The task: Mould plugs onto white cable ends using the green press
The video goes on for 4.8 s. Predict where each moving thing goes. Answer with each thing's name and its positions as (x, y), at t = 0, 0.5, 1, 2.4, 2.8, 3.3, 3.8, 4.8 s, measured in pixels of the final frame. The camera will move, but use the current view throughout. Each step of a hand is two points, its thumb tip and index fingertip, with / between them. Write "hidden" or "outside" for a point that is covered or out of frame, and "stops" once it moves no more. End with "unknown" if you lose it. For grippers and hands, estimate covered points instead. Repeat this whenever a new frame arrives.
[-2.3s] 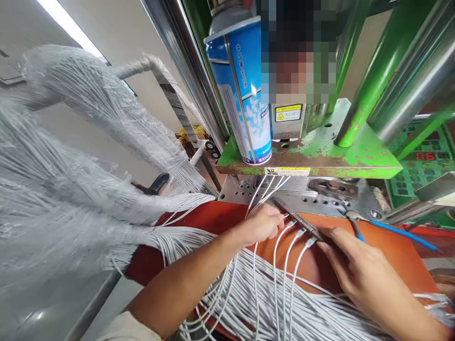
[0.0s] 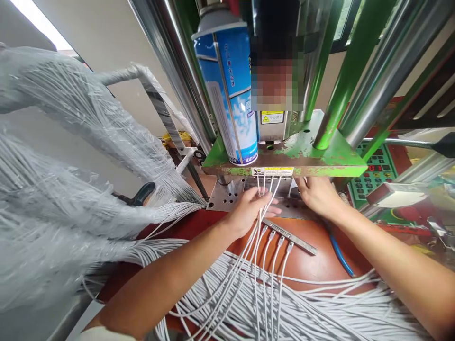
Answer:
steel plug holder bar: (289, 237) (289, 237) (289, 237) (289, 237) (277, 228) (280, 172) hidden hidden
steel plug holder bar: hidden hidden (285, 185) (302, 223) stops
small bunch of white cables: (263, 204) (266, 197) (270, 228) (187, 188) (188, 218) stops
small bunch of white cables: (272, 260) (272, 260) (272, 260) (272, 260) (269, 257) (274, 200) (275, 198) (274, 210)
left hand: (271, 194)/(270, 194) (276, 181)/(276, 188) (285, 215)/(290, 229) (192, 185)/(180, 171) (302, 334)/(287, 272) (289, 223)/(279, 225) (274, 190)/(276, 174) (196, 297)/(189, 272)

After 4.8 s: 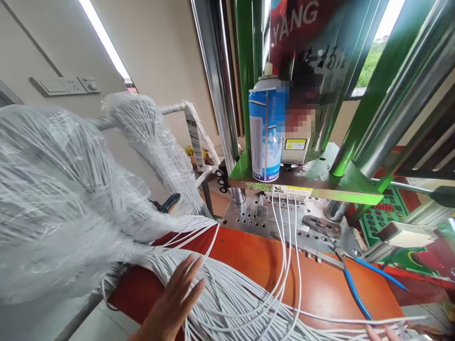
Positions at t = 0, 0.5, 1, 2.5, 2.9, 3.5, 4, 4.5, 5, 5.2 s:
steel plug holder bar: (316, 253) (316, 253) (316, 253) (316, 253) (316, 253) (316, 253) (305, 251) (295, 254) stops
small bunch of white cables: hidden hidden hidden outside outside outside (282, 278) stops
left hand: (207, 315)/(210, 282) (174, 315)/(196, 297) (180, 319)/(197, 305) outside outside (436, 338)/outside (307, 262)/(297, 267) (299, 267)/(298, 280) (299, 268)/(299, 281) (299, 271)/(300, 284)

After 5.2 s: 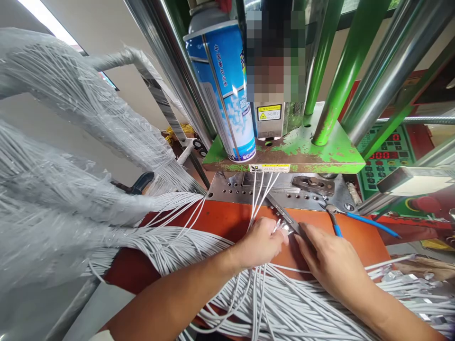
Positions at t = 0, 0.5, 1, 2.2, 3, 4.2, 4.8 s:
steel plug holder bar: (286, 216) (286, 216) (290, 217) (285, 219) (285, 216) (292, 222) (296, 229)
small bunch of white cables: (268, 244) (270, 244) (268, 248) (264, 248) (265, 245) (265, 251) (266, 256)
left hand: (286, 233)/(286, 245) (285, 236)/(285, 245) (289, 225)/(282, 240) (279, 225)/(265, 238) (268, 212)/(267, 223) (269, 248)/(265, 249) (277, 225)/(269, 228)

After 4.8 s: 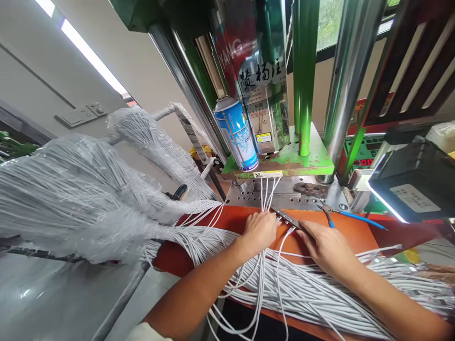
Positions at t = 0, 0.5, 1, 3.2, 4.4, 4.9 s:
small bunch of white cables: (267, 196) (270, 192) (272, 187) (224, 214) stops
left hand: (279, 221)/(274, 225) (272, 180)/(271, 185) (273, 170)/(275, 178) (282, 236)/(278, 238) (283, 230)/(279, 236) (295, 291)/(288, 254)

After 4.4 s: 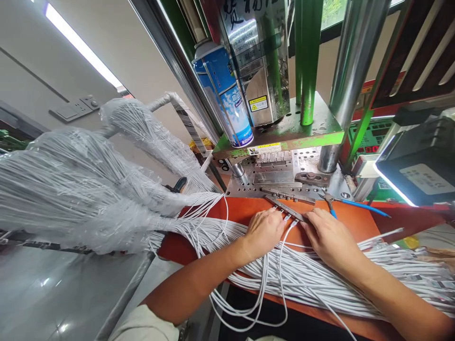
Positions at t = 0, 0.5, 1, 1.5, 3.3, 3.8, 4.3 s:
small bunch of white cables: (276, 237) (280, 231) (279, 184) (281, 184) (282, 188) stops
left hand: (284, 219)/(280, 225) (296, 277)/(289, 242) (278, 184)/(277, 192) (269, 173)/(276, 171) (211, 257)/(211, 240) (209, 258)/(212, 240) (233, 237)/(237, 223)

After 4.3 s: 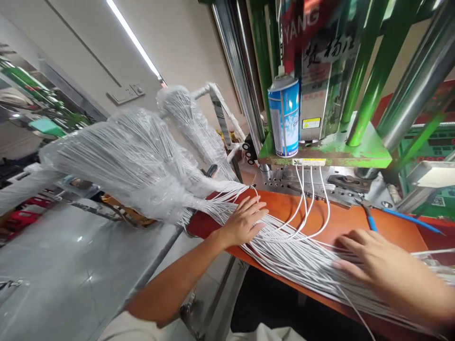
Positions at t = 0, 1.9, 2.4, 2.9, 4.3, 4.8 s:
steel plug holder bar: (323, 197) hidden hidden hidden (353, 225) (353, 226)
small bunch of white cables: hidden (287, 296) (292, 253) (295, 225) (324, 239) (327, 238)
left hand: (262, 226)/(266, 214) (327, 298)/(306, 292) unknown

